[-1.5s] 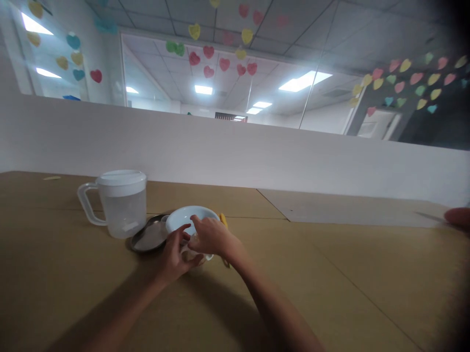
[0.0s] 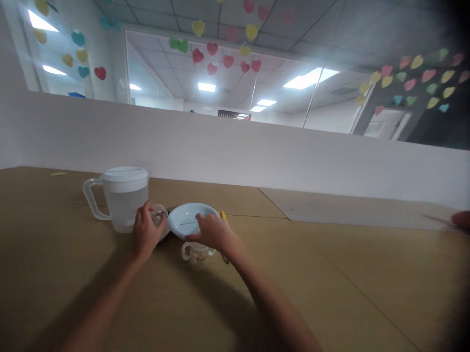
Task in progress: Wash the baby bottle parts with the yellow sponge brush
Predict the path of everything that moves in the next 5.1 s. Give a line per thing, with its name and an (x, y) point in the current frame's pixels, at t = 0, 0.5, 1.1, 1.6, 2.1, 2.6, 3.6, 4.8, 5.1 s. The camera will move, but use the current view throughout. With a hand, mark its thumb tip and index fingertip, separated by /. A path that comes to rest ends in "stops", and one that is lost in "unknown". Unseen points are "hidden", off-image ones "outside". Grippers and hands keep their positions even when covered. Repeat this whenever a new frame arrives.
white screw collar ring: hidden hidden (200, 239) (199, 237) (199, 235) (199, 236) (199, 234) (202, 218) (197, 225)
clear dome bottle cap: (157, 214) (189, 225) hidden hidden hidden hidden hidden hidden hidden
left hand: (164, 215)/(154, 202) (188, 240)/(172, 216) (202, 248)/(199, 235) (202, 247)/(199, 239) (201, 253)/(196, 231) (203, 252)/(197, 236) (202, 251)/(198, 238) (201, 250)/(197, 235) (201, 251)/(197, 234)
right hand: (186, 236)/(199, 222) (192, 237)/(178, 217) (205, 238)/(191, 228) (203, 242)/(190, 231) (198, 243)/(191, 220) (198, 241)/(192, 227) (195, 238)/(190, 223) (200, 222)/(200, 213) (201, 226)/(199, 223)

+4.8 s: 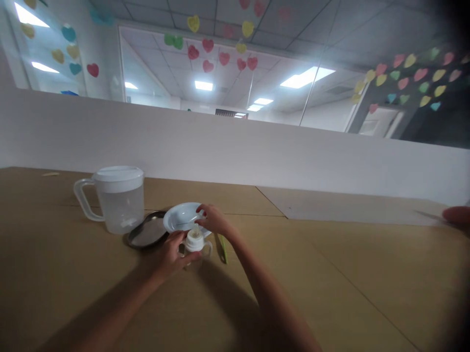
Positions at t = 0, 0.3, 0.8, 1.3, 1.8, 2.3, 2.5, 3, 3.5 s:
silicone nipple with straw: (195, 235) (195, 235) (195, 235) (195, 235) (196, 235) (196, 231) (197, 228) (212, 193) (209, 205)
right hand: (197, 221)/(197, 212) (197, 225)/(196, 222) (198, 202)/(198, 209) (188, 242)/(190, 223) (191, 227)/(194, 223) (202, 224)/(188, 225) (204, 219)/(191, 218) (223, 186)/(218, 181) (214, 202)/(205, 196)

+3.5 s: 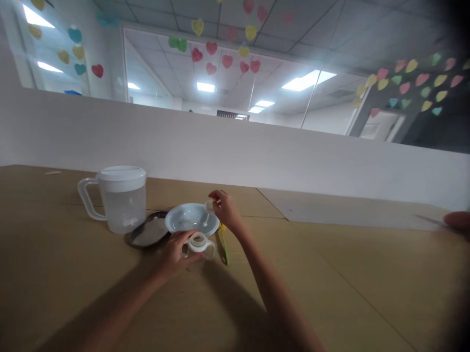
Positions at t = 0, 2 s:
silicone nipple with straw: (211, 206) (202, 216)
left hand: (201, 253)/(199, 233) (182, 224)/(182, 224)
right hand: (216, 204)/(208, 198) (207, 209)/(202, 206)

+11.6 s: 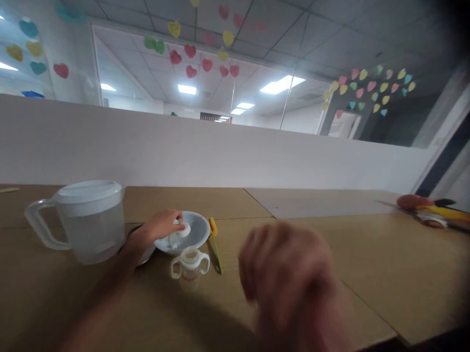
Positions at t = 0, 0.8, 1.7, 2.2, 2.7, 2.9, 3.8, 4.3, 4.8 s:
yellow sponge brush with green handle: (214, 242) (214, 242) (214, 242) (214, 242) (214, 242) (214, 242) (216, 239) (201, 211) (223, 209)
white screw collar ring: (184, 231) (192, 229) (207, 222) (203, 231) (198, 238) (197, 238) stops
silicone nipple with straw: hidden hidden (174, 195) (171, 216) (170, 230) (170, 230) (177, 195) (183, 199) (189, 200)
left hand: (183, 225)/(181, 223) (193, 225)/(190, 223) (179, 195)/(177, 201) (188, 241)/(189, 236) (170, 223)/(172, 224) (171, 228)/(173, 226) (175, 199)/(177, 195) (187, 202)/(188, 200) (191, 204)/(192, 204)
right hand: (336, 351)/(281, 323) (217, 230)/(218, 229) (205, 226)/(203, 221) (199, 232)/(202, 221) (195, 234)/(195, 234) (195, 234)/(194, 236) (214, 243)/(217, 244) (206, 227)/(202, 219) (216, 228)/(215, 212)

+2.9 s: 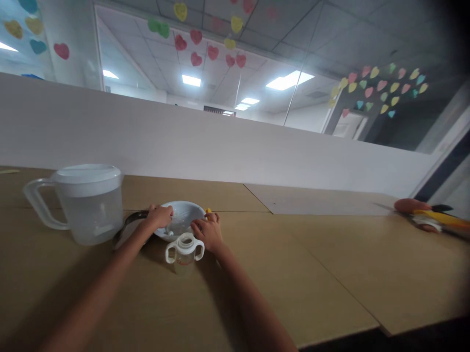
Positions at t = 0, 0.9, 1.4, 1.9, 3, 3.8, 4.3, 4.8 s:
yellow sponge brush with green handle: (209, 212) (213, 231) (203, 202) (225, 201) (197, 207) stops
silicone nipple with straw: (168, 220) (176, 185) (182, 189) (187, 190) (176, 173) (129, 224) (136, 233) (131, 229)
clear dome bottle cap: hidden (171, 225) (171, 225) (171, 225) (171, 225) (171, 225) (171, 225) (181, 219)
left hand: (169, 218)/(171, 217) (174, 189)/(176, 186) (186, 192)/(187, 191) (190, 195)/(190, 195) (182, 177)/(178, 176) (141, 213)/(139, 215) (147, 219)/(146, 219) (178, 222)/(188, 216)
right hand: (193, 224)/(191, 227) (210, 235)/(213, 235) (203, 218)/(199, 210) (213, 219)/(213, 204) (202, 225)/(198, 211) (208, 221)/(204, 211) (207, 221)/(204, 213) (208, 222)/(205, 216)

